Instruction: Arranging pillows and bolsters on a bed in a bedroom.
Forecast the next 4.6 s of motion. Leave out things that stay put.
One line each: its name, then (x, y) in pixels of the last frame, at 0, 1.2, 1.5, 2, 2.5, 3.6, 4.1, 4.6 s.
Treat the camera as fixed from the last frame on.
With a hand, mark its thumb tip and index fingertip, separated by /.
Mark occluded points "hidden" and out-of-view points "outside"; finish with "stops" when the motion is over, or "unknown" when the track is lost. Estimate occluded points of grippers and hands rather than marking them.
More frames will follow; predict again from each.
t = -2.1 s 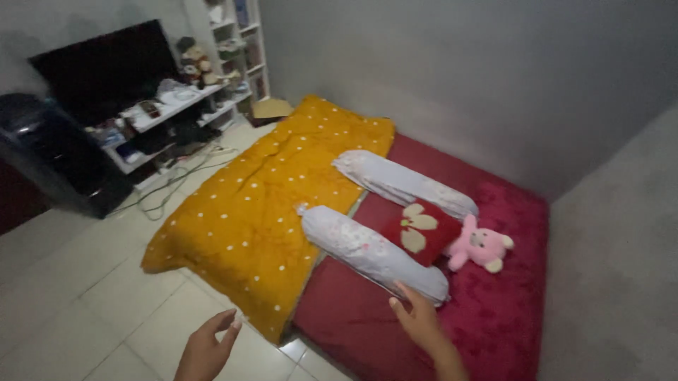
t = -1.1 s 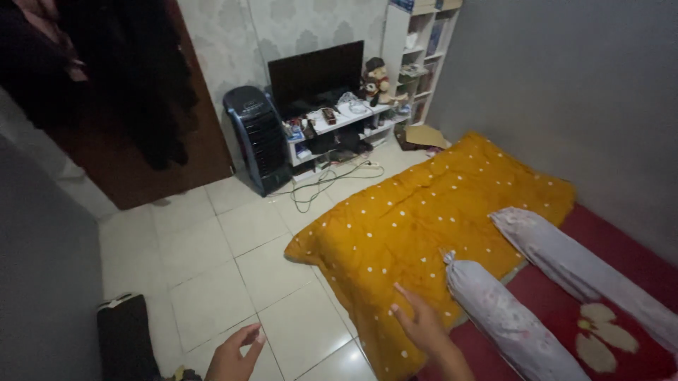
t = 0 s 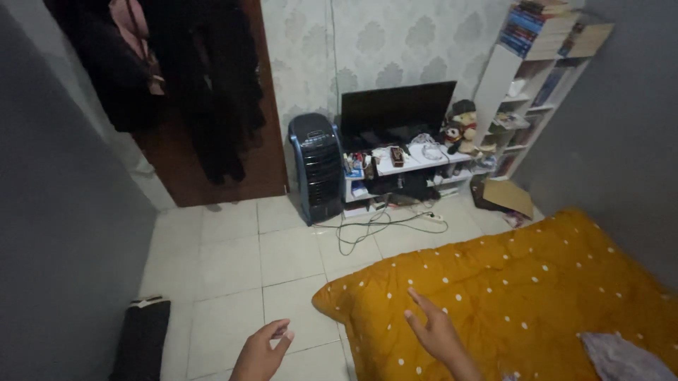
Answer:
left hand: (290, 334)/(284, 324) (266, 235)/(264, 231) (272, 231)/(271, 229) (305, 212)/(306, 212) (338, 182)/(339, 179) unknown
right hand: (405, 316)/(409, 292) (357, 219)/(363, 204) (358, 208)/(365, 194) (379, 178)/(386, 168) (408, 175)/(418, 170) (395, 222)/(413, 229) (396, 244)/(416, 253) (388, 271)/(411, 282)

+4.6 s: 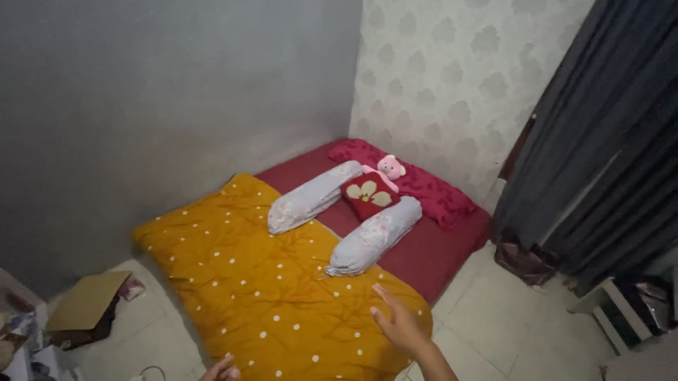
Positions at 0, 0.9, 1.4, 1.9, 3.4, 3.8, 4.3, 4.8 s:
left hand: (239, 354)/(236, 372) (257, 319)/(254, 305) (324, 264)/(314, 240) (330, 261)/(325, 257) (329, 253)/(336, 255) (331, 251)/(328, 268) (326, 258)/(327, 269) (347, 287)/(346, 259)
right hand: (373, 311)/(375, 287) (385, 297)/(390, 275) (335, 259)/(344, 236) (326, 267)/(332, 247) (322, 283)/(326, 271) (318, 271)/(319, 257) (320, 269)/(322, 255) (296, 270)/(299, 264)

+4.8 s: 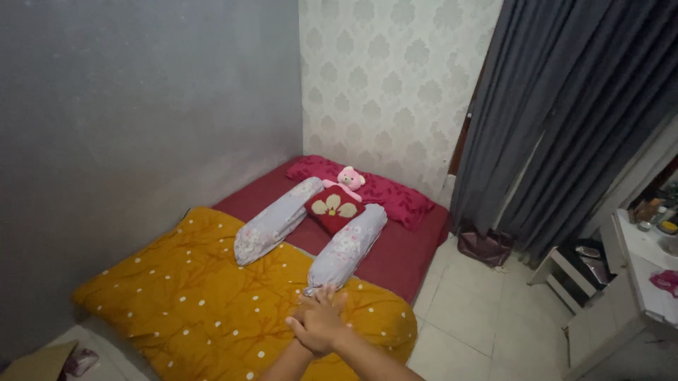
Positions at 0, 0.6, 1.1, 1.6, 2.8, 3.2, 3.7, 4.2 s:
left hand: (346, 325)/(340, 294) (347, 327)/(338, 293) (347, 320)/(335, 287) (337, 314)/(336, 290) (322, 335)/(326, 301) (339, 358)/(340, 320) (340, 368)/(343, 331) (340, 336)/(340, 336)
right hand: (291, 322)/(292, 313) (291, 337)/(292, 324) (297, 349)/(290, 330) (299, 350)/(292, 323) (327, 310)/(327, 289) (338, 297)/(334, 308) (338, 303)/(335, 317) (338, 313)/(338, 312)

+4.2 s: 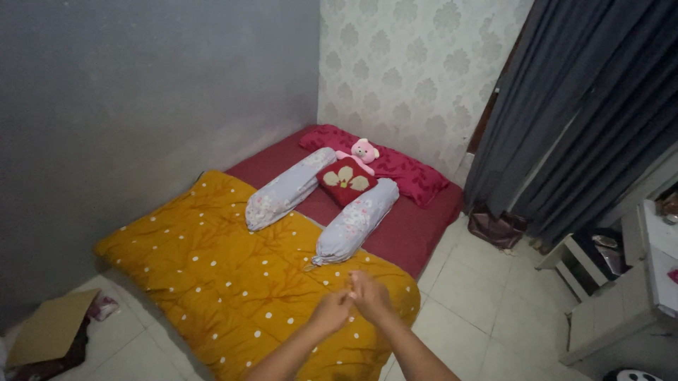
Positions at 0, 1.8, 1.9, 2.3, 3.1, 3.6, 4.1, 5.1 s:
right hand: (354, 277)/(353, 277) (379, 276)/(386, 257) (383, 283)/(390, 261) (400, 307)/(404, 285) (382, 311)/(383, 285) (378, 320)/(377, 296) (374, 315)/(379, 309) (375, 317)/(380, 312)

